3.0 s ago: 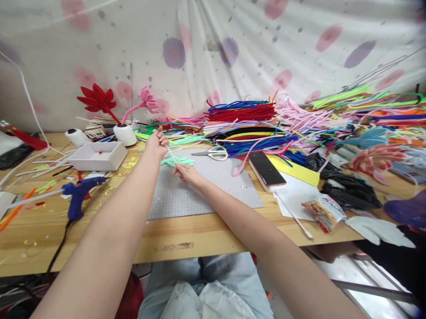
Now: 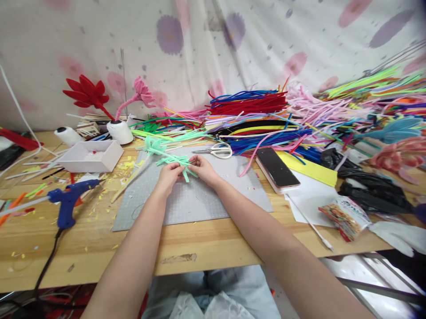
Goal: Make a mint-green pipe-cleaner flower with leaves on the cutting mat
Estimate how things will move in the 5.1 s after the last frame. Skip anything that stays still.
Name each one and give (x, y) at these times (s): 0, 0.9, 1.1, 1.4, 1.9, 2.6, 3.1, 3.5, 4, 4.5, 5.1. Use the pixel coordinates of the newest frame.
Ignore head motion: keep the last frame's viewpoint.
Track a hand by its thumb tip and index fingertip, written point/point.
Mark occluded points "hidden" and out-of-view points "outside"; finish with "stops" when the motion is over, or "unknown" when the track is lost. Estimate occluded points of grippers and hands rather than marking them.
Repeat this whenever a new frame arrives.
mint-green pipe-cleaner leaf: (184, 166) (184, 165) (184, 165) (182, 167) (180, 164) (177, 165) (192, 167) (186, 167) (187, 165) (187, 166) (186, 156)
left hand: (188, 166)/(183, 168) (187, 165)/(188, 161) (186, 162)/(187, 162) (186, 163)/(183, 165) (180, 158)/(183, 162) (180, 160)/(178, 165) (195, 166)/(194, 168) (187, 164)/(188, 166) (187, 168)/(187, 166) (187, 164)/(189, 165) (187, 164)/(187, 166)
right hand: (187, 166)/(190, 162) (187, 164)/(190, 162) (185, 165)/(189, 166) (181, 172)/(186, 174) (179, 168)/(181, 174) (180, 165)/(182, 173) (194, 156)/(198, 160) (189, 161)/(189, 161) stops

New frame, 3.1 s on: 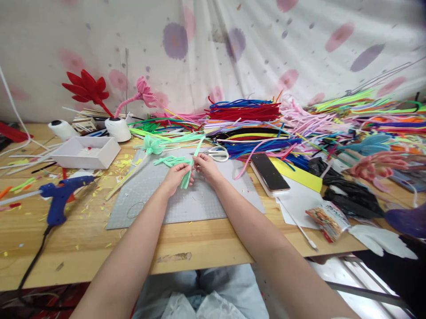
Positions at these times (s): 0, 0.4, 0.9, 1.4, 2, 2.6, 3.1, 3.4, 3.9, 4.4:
mint-green pipe-cleaner leaf: (190, 167) (184, 167) (185, 165) (186, 166) (185, 157) (185, 167) (183, 166) (184, 158) (176, 158) (176, 164)
left hand: (194, 167)/(192, 169) (186, 164)/(187, 167) (186, 168)/(186, 167) (186, 164)/(188, 165) (185, 165)/(185, 166) (187, 167)/(188, 167) (186, 163)/(186, 165) (189, 165)/(187, 168) (178, 159)/(179, 159) (176, 158)/(175, 159)
right hand: (193, 157)/(196, 161) (188, 161)/(188, 162) (187, 162)/(188, 162) (189, 160)/(192, 163) (186, 162)/(189, 162) (189, 158)/(188, 158) (184, 159)/(187, 161) (187, 160)/(191, 161) (181, 156)/(183, 156) (176, 164)/(176, 171)

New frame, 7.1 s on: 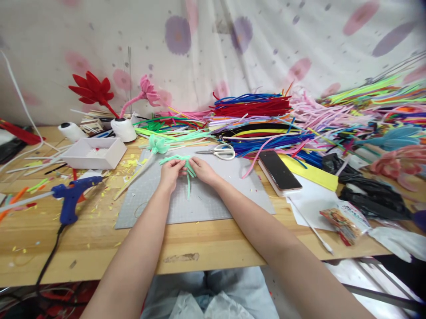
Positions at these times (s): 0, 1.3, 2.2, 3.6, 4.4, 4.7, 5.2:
mint-green pipe-cleaner leaf: (188, 169) (189, 166) (195, 167) (194, 160) stops
left hand: (187, 161)/(184, 163) (187, 156)/(186, 162) (196, 161)/(198, 166) stops
right hand: (187, 161)/(189, 168) (186, 161)/(186, 170) (192, 158)/(192, 165) (195, 161)/(196, 165) stops

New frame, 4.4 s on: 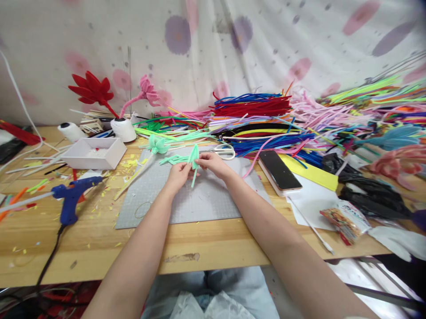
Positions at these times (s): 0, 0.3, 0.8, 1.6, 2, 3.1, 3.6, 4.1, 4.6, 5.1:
mint-green pipe-cleaner leaf: (195, 160) (195, 160) (194, 161) (196, 158) (196, 159) (194, 160) (196, 158) (198, 155) (199, 156) (201, 148)
left hand: (194, 163)/(196, 167) (195, 163)/(199, 167) (195, 164)/(198, 168) (195, 161)/(196, 165) (194, 163)/(193, 162) (197, 167)/(199, 168) (196, 166)/(198, 166) (201, 167)/(195, 161) (195, 163)/(196, 165) (198, 158)/(199, 158)
right hand: (195, 161)/(198, 165) (195, 160)/(199, 165) (193, 161)/(197, 165) (194, 159)/(198, 165) (194, 160)/(201, 166) (191, 161)/(194, 166) (196, 162)/(196, 166) (195, 157)/(203, 163) (195, 158)/(204, 161) (195, 149)/(200, 155)

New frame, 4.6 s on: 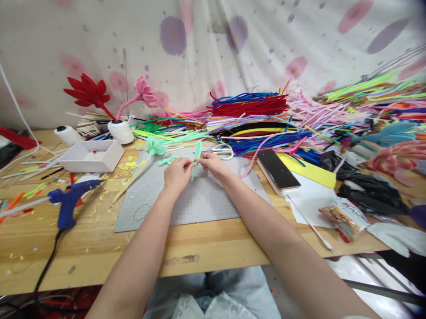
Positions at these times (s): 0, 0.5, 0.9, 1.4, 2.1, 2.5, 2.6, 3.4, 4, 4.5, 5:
right hand: (193, 159)/(203, 162) (193, 150)/(198, 156) (191, 158)/(199, 161) (190, 153)/(196, 158) (194, 156)/(201, 159) (193, 157)/(204, 160) (192, 154)/(203, 159) (192, 155)/(199, 159) (194, 158)/(203, 161) (197, 153)/(200, 158) (193, 160)/(196, 164)

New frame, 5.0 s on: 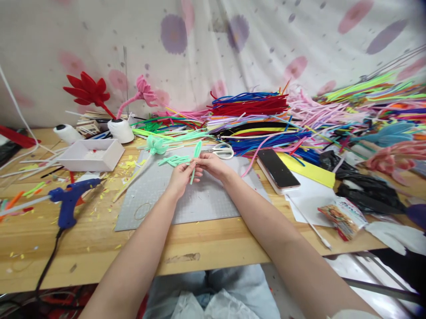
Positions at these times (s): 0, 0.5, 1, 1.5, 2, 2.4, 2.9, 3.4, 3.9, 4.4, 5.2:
mint-green pipe-cleaner leaf: (196, 157) (197, 162) (194, 161) (197, 162) (195, 156) (193, 160) (194, 160) (192, 158) (190, 159) (194, 163) (183, 163)
left hand: (197, 162)/(198, 165) (203, 167)/(199, 169) (196, 169)/(192, 174) (200, 167)/(201, 170) (194, 167)/(191, 171) (195, 167)/(192, 168) (194, 166)/(197, 166) (193, 164)/(193, 165) (190, 166)/(193, 164) (192, 161)/(195, 164) (189, 162)/(187, 168)
right hand: (194, 159)/(197, 163) (193, 156)/(196, 164) (189, 163)/(198, 166) (196, 161)/(199, 165) (190, 160)/(197, 164) (191, 162)/(195, 165) (193, 160)/(194, 163) (188, 160)/(196, 164) (190, 159)/(194, 164) (192, 163)/(196, 166) (189, 168)/(189, 169)

